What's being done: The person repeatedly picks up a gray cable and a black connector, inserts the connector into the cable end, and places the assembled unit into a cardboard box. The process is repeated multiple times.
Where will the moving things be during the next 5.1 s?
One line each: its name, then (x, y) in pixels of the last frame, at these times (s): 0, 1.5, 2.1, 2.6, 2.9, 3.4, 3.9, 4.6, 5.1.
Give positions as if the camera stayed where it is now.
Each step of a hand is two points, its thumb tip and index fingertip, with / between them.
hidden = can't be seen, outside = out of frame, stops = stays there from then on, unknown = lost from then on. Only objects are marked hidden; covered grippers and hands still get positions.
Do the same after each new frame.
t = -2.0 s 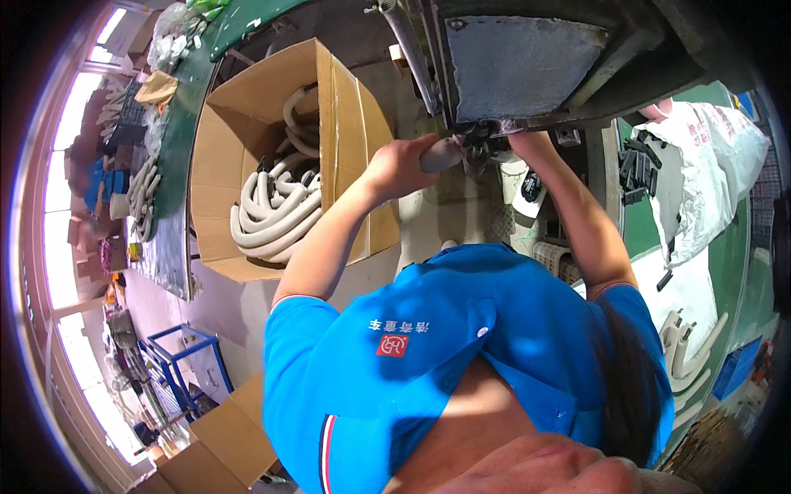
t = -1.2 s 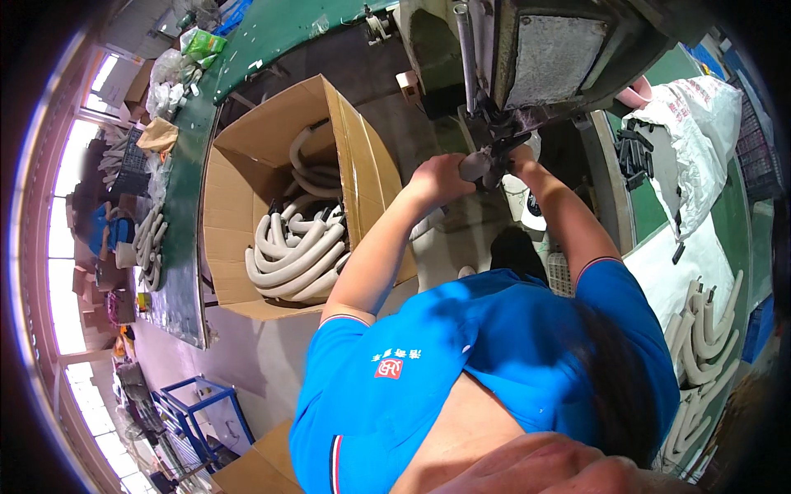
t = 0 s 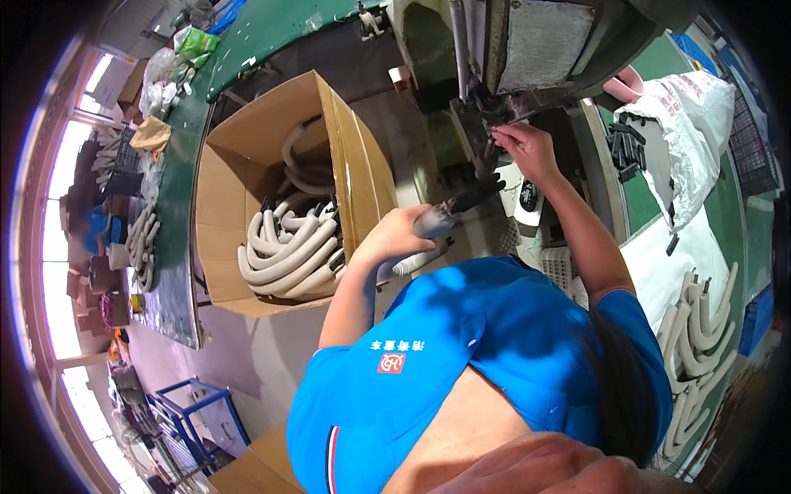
gray foam-covered curved tube: (426, 226) (324, 230) (309, 167) hidden hidden hidden hidden hidden hidden
gray foam-covered curved tube: hidden hidden hidden (661, 362) (675, 342) (621, 246) (546, 216) (496, 238) (448, 158)
black plastic connector: (480, 193) (354, 263) hidden hidden hidden hidden hidden hidden hidden
black plastic connector: (672, 245) (672, 245) (672, 245) (672, 245) (672, 245) (672, 224) (607, 197) (540, 212) (482, 128)
left hand: (433, 246)/(434, 218) (344, 268)/(319, 258) (322, 180)/(290, 148) (436, 216)/(450, 190) (533, 244)/(549, 232) (585, 264)/(595, 234) (537, 245)/(537, 209) (488, 261)/(490, 230) (450, 186)/(437, 152)
right hand: (498, 136)/(494, 129) (545, 185)/(541, 206) (572, 229)/(572, 234) (658, 364)/(670, 364) (676, 325)/(682, 324) (683, 234)/(684, 235) (635, 190)/(634, 195) (569, 192)/(563, 200) (494, 112)/(494, 112)

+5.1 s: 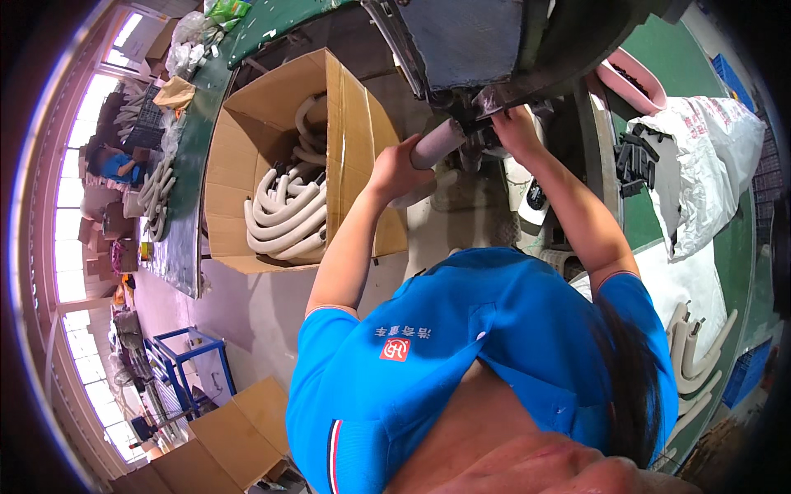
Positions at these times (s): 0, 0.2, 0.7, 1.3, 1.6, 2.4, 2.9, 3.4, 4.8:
gray foam-covered curved tube: (433, 147) (434, 148) (443, 149) (447, 149) (442, 153) (443, 247) (462, 271) (477, 262) (566, 210)
black plastic connector: (480, 120) (478, 123) (504, 132) (512, 136) (515, 139) (504, 256) (427, 196) (346, 141) hidden
left hand: (428, 174)/(422, 140) (430, 175)/(427, 149) (433, 170)/(429, 153) (437, 173)/(430, 153) (426, 180)/(428, 158) (426, 258)/(436, 234) (460, 280)/(466, 261) (376, 185)/(373, 175) (569, 231)/(572, 181)
right hand: (487, 104)/(490, 105) (488, 109)/(490, 111) (485, 130)/(489, 135) (500, 121)/(504, 122) (510, 120)/(507, 115) (510, 200)/(480, 221) (482, 241)/(488, 269) (560, 244)/(546, 233) (583, 214)/(601, 196)

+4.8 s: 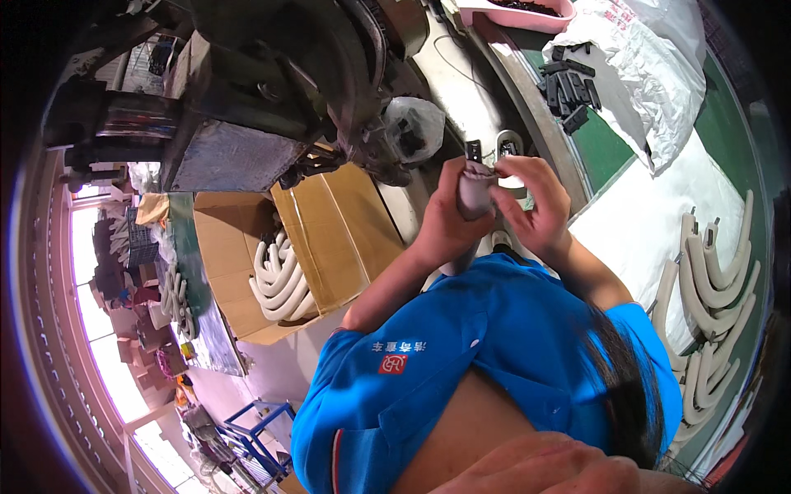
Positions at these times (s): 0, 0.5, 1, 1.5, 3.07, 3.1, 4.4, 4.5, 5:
gray foam-covered curved tube: (475, 198) (476, 208) (441, 222) (439, 260) (367, 167) (365, 169) (338, 235) (340, 237) (396, 286)
black plastic connector: hidden hidden (584, 108) (465, 214) (402, 138) (404, 135) (377, 189) (379, 192) (423, 281)
left hand: (494, 214)/(473, 163) (485, 224)/(471, 190) (455, 234)/(448, 215) (447, 280)/(449, 253) (370, 183)/(365, 158) (369, 186)/(362, 159) (337, 252)/(331, 237) (341, 258)/(334, 242) (385, 289)/(380, 274)
right hand: (491, 195)/(498, 170) (518, 160)/(517, 173) (576, 117)/(578, 114) (469, 192)/(463, 204) (402, 118)/(407, 132) (404, 116)/(408, 129) (376, 144)/(381, 146) (380, 138)/(385, 143) (410, 257)/(434, 271)

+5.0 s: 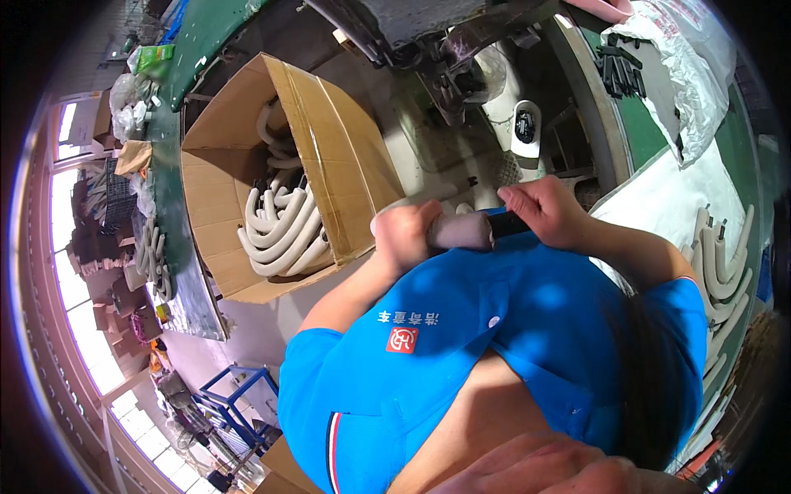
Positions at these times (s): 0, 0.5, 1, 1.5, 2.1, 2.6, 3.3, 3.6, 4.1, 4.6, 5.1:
gray foam-covered curved tube: (455, 231) (309, 232) (228, 248) hidden hidden hidden hidden hidden (261, 141) stops
gray foam-covered curved tube: hidden hidden hidden hidden (639, 184) (485, 212) (522, 179) (512, 232) (412, 119) (415, 116) (420, 108)
black plastic connector: hidden (361, 166) (196, 196) hidden hidden hidden hidden hidden hidden hidden hidden
black plastic connector: (509, 224) (453, 229) (248, 167) hidden hidden hidden hidden hidden hidden hidden hidden
black plastic connector: hidden hidden hidden hidden hidden (621, 78) (614, 157) (590, 201) (447, 74) (464, 79) (478, 77)
left hand: (440, 234)/(436, 216) (374, 254)/(360, 249) (251, 230)/(231, 217) (425, 193)/(433, 158) (635, 213)/(645, 168) (497, 224)/(483, 169) (518, 208)/(513, 173) (501, 247)/(500, 223) (418, 149)/(398, 119) (416, 144)/(406, 120) (413, 136)/(404, 112)
right hand: (502, 193)/(517, 214) (431, 220)/(435, 226) (447, 161)/(453, 160) (680, 235)/(685, 234) (667, 195)/(669, 175) (627, 83)/(629, 74) (631, 159)/(606, 155) (596, 180)/(580, 185) (461, 60)/(457, 49) (467, 55)/(463, 63) (461, 74)/(459, 77)

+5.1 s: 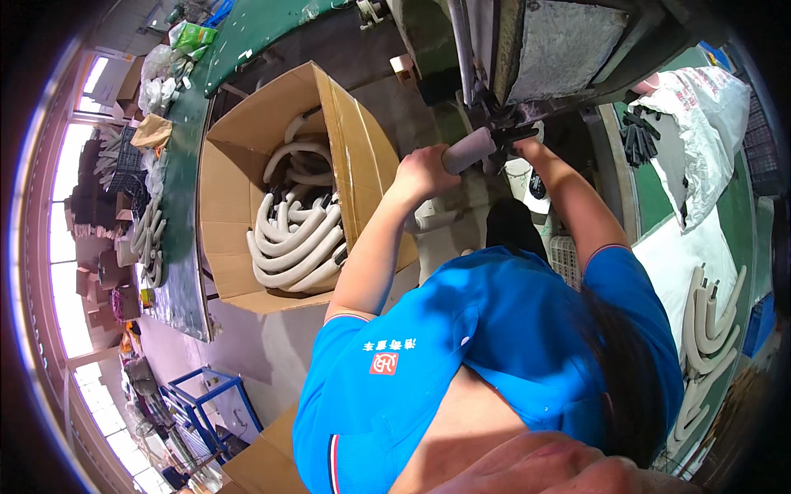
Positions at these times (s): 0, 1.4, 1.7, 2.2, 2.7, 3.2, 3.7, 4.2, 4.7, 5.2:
gray foam-covered curved tube: (465, 153) (425, 227) (442, 218) (429, 237) (432, 236) (488, 259) (490, 243) (576, 239) (615, 237) (622, 236)
black plastic connector: (515, 133) (469, 193) (488, 181) (465, 191) (467, 185) (546, 253) hidden hidden hidden hidden
left hand: (454, 179)/(448, 154) (425, 250)/(418, 230) (440, 246)/(432, 225) (435, 261)/(423, 242) (440, 260)/(425, 241) (477, 271)/(474, 250) (436, 250)/(422, 230) (547, 222)/(535, 163) (612, 268)/(626, 205) (613, 272)/(636, 182)
right hand: (501, 127)/(498, 130) (517, 130)/(517, 124) (513, 126)/(510, 116) (502, 92)/(502, 89) (497, 124)/(499, 127) (548, 226)/(552, 246) (597, 211)/(580, 223) (545, 283)/(536, 256) (629, 250)/(651, 208) (616, 253)/(637, 230)

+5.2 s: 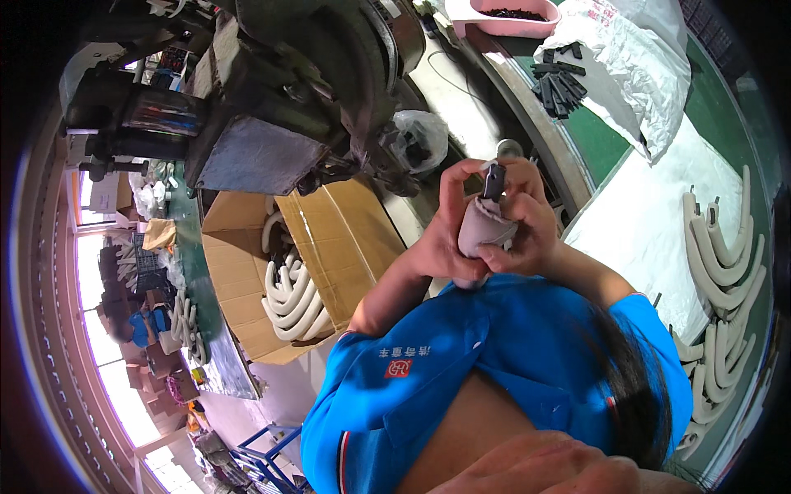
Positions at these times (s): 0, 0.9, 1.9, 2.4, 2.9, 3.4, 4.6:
gray foam-covered curved tube: (482, 230) (450, 205) (452, 253) (436, 273) (428, 275) (434, 278) (436, 274)
black plastic connector: hidden hidden (481, 192) (475, 177) (457, 186) (455, 231) (448, 236)
left hand: (495, 267)/(480, 164) (469, 216)/(455, 193) (454, 266)/(450, 239) (450, 293)/(448, 263) (442, 293)/(437, 265) (446, 300)/(441, 271) (443, 293)/(444, 261)
right hand: (477, 251)/(498, 216) (532, 112)/(531, 112) (480, 189)/(477, 176) (481, 167)/(477, 161) (464, 183)/(459, 181) (458, 229)/(454, 221) (447, 225)/(451, 220)

